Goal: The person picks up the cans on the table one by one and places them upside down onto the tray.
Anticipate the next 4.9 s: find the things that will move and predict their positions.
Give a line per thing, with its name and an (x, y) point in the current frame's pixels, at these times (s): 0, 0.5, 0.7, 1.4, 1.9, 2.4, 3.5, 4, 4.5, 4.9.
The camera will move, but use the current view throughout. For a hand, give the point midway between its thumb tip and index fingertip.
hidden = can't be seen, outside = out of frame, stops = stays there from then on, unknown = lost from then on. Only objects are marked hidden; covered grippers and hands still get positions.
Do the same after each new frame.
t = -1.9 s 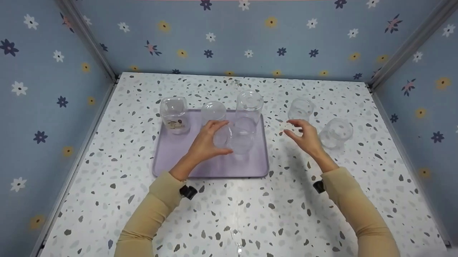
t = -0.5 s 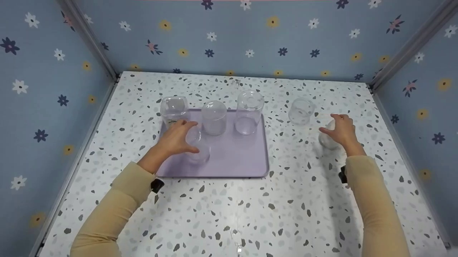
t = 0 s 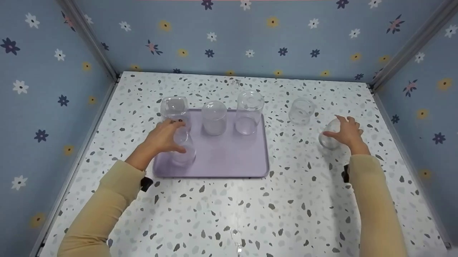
tall clear plastic can: (180, 148) (170, 148) (167, 148) stops
wide clear plastic can: (334, 134) (334, 134) (334, 134) (335, 134) (336, 135) (332, 133) (302, 130) (290, 132) (274, 135) (267, 138)
left hand: (180, 134) (174, 135) (172, 136) (169, 137) (169, 137) (171, 130) (192, 123) (202, 123) (214, 124) (227, 129)

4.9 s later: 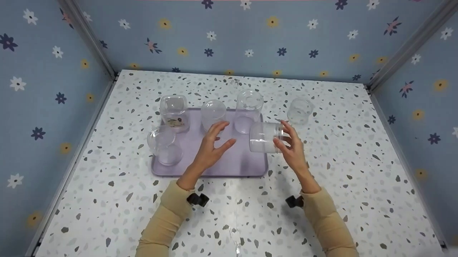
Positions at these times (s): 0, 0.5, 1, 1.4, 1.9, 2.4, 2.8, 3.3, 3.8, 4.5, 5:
wide clear plastic can: (266, 137) (255, 145) (250, 148) (249, 148) (239, 151) (231, 153) (221, 154) (213, 152) stops
left hand: (227, 128) (237, 137) (239, 142) (239, 142) (234, 144) (226, 146) (221, 146) (217, 142) (215, 143) (213, 147) (213, 149)
right hand: (273, 127) (261, 133) (257, 136) (257, 135) (258, 134) (265, 120) (272, 111) (282, 103) (291, 100) (297, 100) (296, 100)

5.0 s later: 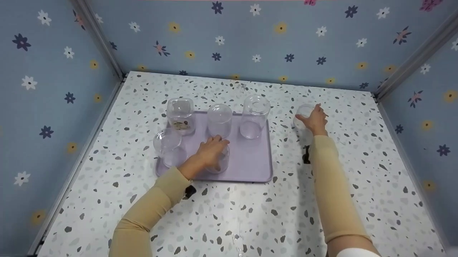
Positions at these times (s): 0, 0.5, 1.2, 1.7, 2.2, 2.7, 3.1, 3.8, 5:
small clear plastic can: (306, 117) (306, 118) (303, 121) (299, 123) (290, 128) (280, 136) (270, 144) (259, 151) (258, 153)
left hand: (218, 153) (218, 153) (222, 146) (223, 141) (225, 136) (230, 133) (235, 134) (247, 144) (254, 146)
right hand: (303, 106) (302, 108) (301, 110) (297, 115) (291, 120) (282, 128) (273, 135) (263, 143) (267, 143)

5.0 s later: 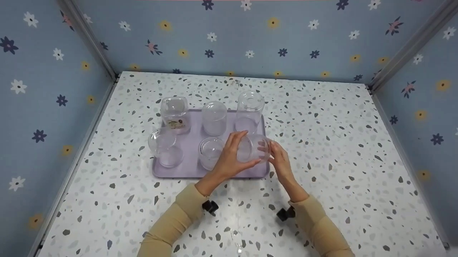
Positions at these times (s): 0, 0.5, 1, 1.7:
right hand: (262, 139) (265, 138) (266, 138) (277, 134)

